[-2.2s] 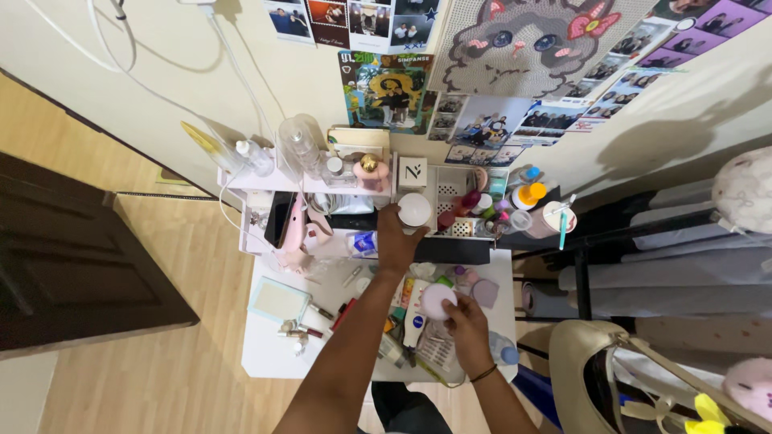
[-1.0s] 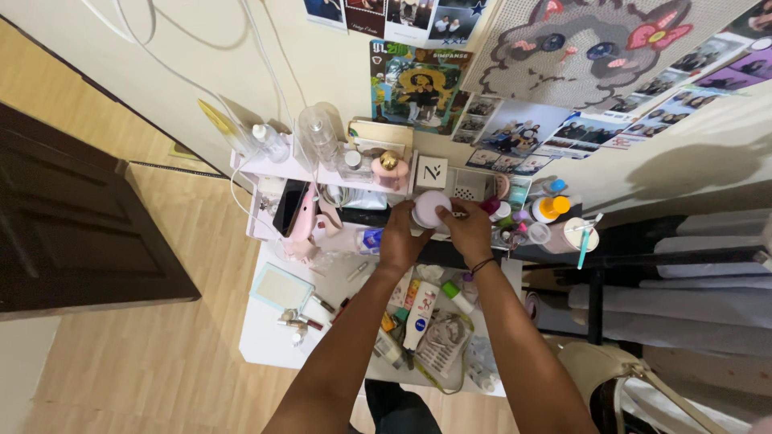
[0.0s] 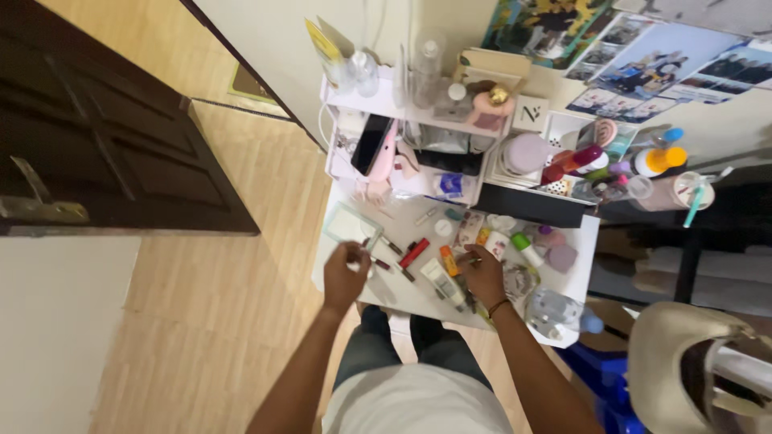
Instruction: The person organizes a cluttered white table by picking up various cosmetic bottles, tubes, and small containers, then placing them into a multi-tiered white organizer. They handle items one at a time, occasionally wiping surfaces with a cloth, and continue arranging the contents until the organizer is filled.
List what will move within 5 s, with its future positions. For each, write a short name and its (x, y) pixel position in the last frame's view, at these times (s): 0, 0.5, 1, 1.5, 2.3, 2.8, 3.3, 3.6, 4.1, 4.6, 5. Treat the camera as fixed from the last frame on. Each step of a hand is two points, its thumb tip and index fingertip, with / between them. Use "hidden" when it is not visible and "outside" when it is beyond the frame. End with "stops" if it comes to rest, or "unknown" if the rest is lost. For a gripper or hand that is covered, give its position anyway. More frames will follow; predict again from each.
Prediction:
small white-capped bottle: (444, 228) (438, 235) (489, 274) (599, 213) (596, 148) (564, 149) (605, 161) (592, 182) (581, 182) stops
left hand: (368, 252)/(359, 246) (351, 282)/(346, 274) (470, 273)/(474, 258) (537, 245)/(539, 228) (495, 264)/(493, 256) (487, 266)/(487, 257) (487, 263)/(488, 254) (507, 268)/(504, 259) (491, 272)/(490, 262) (492, 271)/(489, 261) (488, 263)/(490, 252)
right hand: (460, 261)/(464, 246) (428, 243)/(438, 224) (475, 286)/(500, 266) (597, 226)/(621, 198) (607, 160)/(621, 127) (584, 163)/(578, 138) (630, 179)/(636, 150) (611, 194)/(612, 169) (600, 192)/(600, 173) (594, 195)/(600, 174) (595, 197)/(607, 174)

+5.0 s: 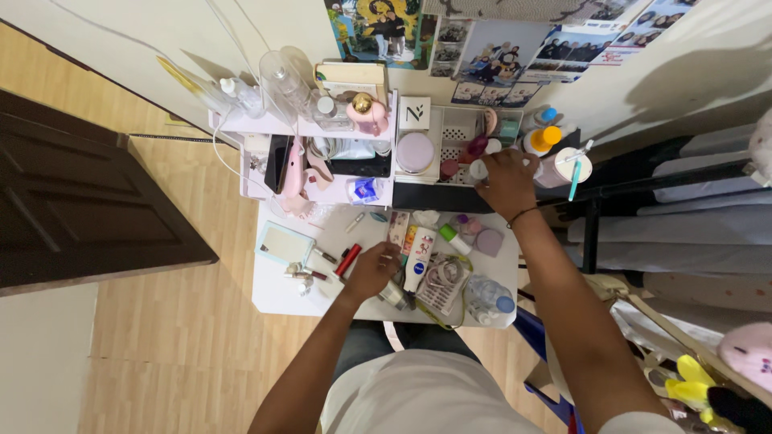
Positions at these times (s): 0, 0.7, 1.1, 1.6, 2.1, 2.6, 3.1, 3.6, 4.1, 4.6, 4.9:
white bottle with green cap: (455, 239) (449, 237) (451, 236) (447, 236) (456, 248) (495, 232) (505, 207) (503, 204) (504, 198) (500, 193) (499, 192)
left hand: (396, 262)/(398, 251) (397, 265)/(396, 258) (386, 281)/(385, 274) (405, 272)/(404, 262) (455, 268)/(451, 244) (467, 239)/(472, 205) (475, 169)/(479, 158) (479, 177)/(484, 154) (473, 180)/(476, 153) (473, 183)/(473, 161) (473, 182)/(474, 162)
right hand: (477, 185)/(482, 162) (456, 254)/(459, 254) (458, 250)/(460, 251) (452, 261)/(458, 256) (452, 279)/(463, 251) (492, 245)/(508, 223) (505, 217)/(522, 200) (505, 214)/(518, 198) (504, 209)/(519, 190) (499, 203)/(516, 181) (498, 204)/(514, 180)

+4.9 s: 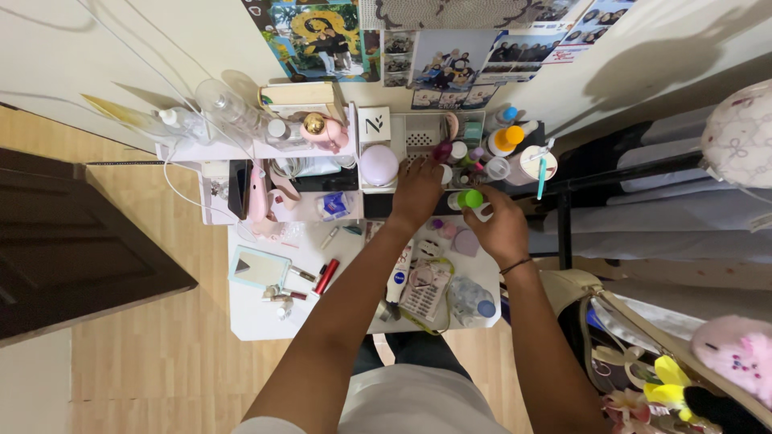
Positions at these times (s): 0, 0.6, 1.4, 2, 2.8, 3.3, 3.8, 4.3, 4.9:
white bottle with green cap: (466, 199) (436, 158) (428, 157) stops
white Nivea tube with blue cap: (399, 272) (399, 272) (399, 272) (399, 272) (394, 272) (397, 274) (374, 305) (393, 286) (406, 125)
left hand: (440, 190)/(439, 170) (420, 266)/(420, 258) (387, 282)/(385, 276) (344, 270)/(344, 266) (310, 308)/(310, 302) (296, 314)/(297, 307) (323, 310)/(324, 300) (394, 299)/(389, 250) (375, 268)/(371, 254)
right hand: (464, 212)/(477, 186) (438, 174)/(445, 149) (431, 158)/(431, 156) (427, 162)/(428, 153) (376, 304)/(406, 300) (389, 296)/(403, 301) (393, 318)/(413, 301) (413, 284)/(425, 253) (407, 123)/(421, 96)

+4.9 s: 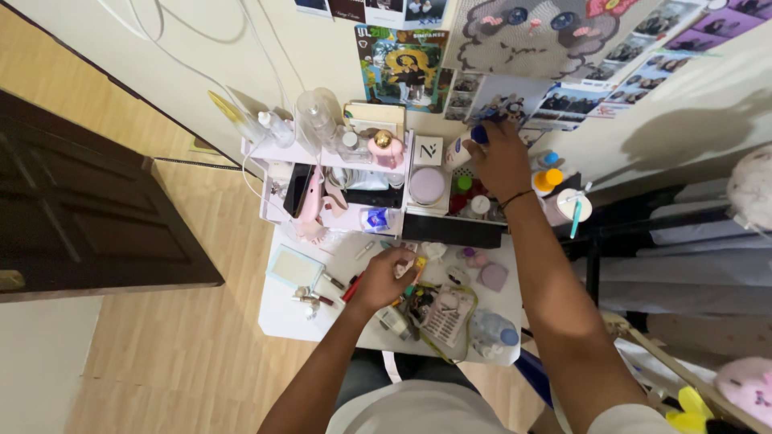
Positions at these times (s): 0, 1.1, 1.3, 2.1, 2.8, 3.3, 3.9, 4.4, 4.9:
white Nivea tube with blue cap: (466, 146) (459, 129) (465, 127) (481, 146) (476, 150) (471, 155) (474, 146) (523, 185) (504, 235)
left hand: (416, 268)/(414, 255) (453, 183)/(439, 157) (453, 187)/(438, 158) (448, 195)/(442, 166) (437, 197)/(438, 165) (439, 198)/(440, 165) (440, 199)/(443, 163) (442, 219)/(445, 202) (462, 268)/(461, 261)
right hand: (466, 145)/(482, 124) (453, 134)/(466, 113) (469, 134)/(475, 110) (498, 154)/(489, 130) (479, 154)/(484, 136) (486, 156)/(474, 140) (486, 149)/(476, 131) (538, 200)/(556, 176) (511, 244)/(521, 225)

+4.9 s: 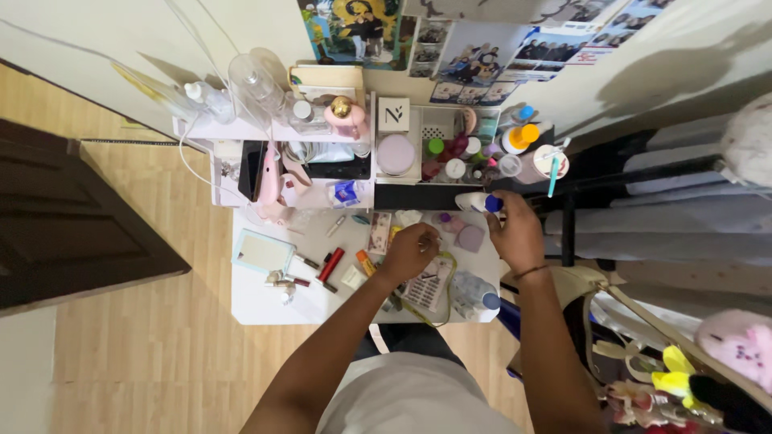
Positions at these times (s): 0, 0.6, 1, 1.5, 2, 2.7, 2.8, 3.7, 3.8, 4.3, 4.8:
cream cosmetic tube: (356, 278) (356, 278) (356, 278) (356, 278) (356, 278) (345, 288) (343, 286) (388, 187) (387, 188) (383, 188) (390, 189)
left hand: (437, 244)/(435, 235) (456, 224)/(452, 212) (459, 222)/(454, 204) (450, 217)/(448, 198) (357, 260)/(353, 251) (308, 315)/(307, 307) (314, 310)/(313, 301) (379, 194)/(377, 177) (379, 194)/(374, 178) (377, 196)/(367, 184) (350, 270)/(344, 261)
right hand: (485, 214)/(494, 193) (484, 201)/(491, 180) (485, 202)/(489, 175) (485, 205)/(493, 180) (439, 263)/(448, 252) (361, 306)/(373, 285) (355, 304)/(369, 284) (390, 203)/(396, 187) (388, 203)/(393, 188) (402, 214)/(411, 202) (451, 226)/(461, 216)

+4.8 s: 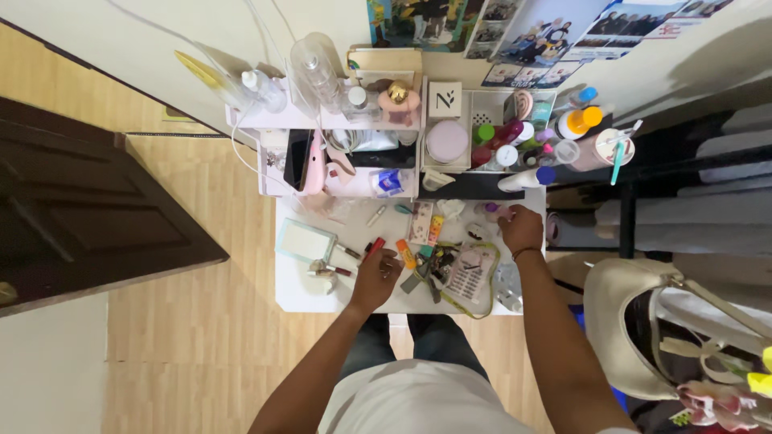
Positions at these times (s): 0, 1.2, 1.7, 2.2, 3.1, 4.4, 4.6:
small pink bottle: (503, 213) (517, 113) (491, 95) (489, 99) (485, 105) stops
small purple-capped bottle: (491, 207) (491, 207) (491, 207) (491, 207) (486, 210) (533, 86) (511, 93)
left hand: (400, 263)/(394, 254) (455, 269)/(449, 245) (467, 162)/(466, 156) (493, 87)/(500, 75) (417, 244)/(416, 238) (501, 205)/(495, 193) (488, 216)/(482, 210)
right hand: (500, 219)/(509, 208) (525, 111)/(541, 101) (490, 95)/(498, 95) (491, 101)/(498, 96) (480, 209)/(497, 218) (522, 94)/(533, 89) (507, 101)/(517, 94)

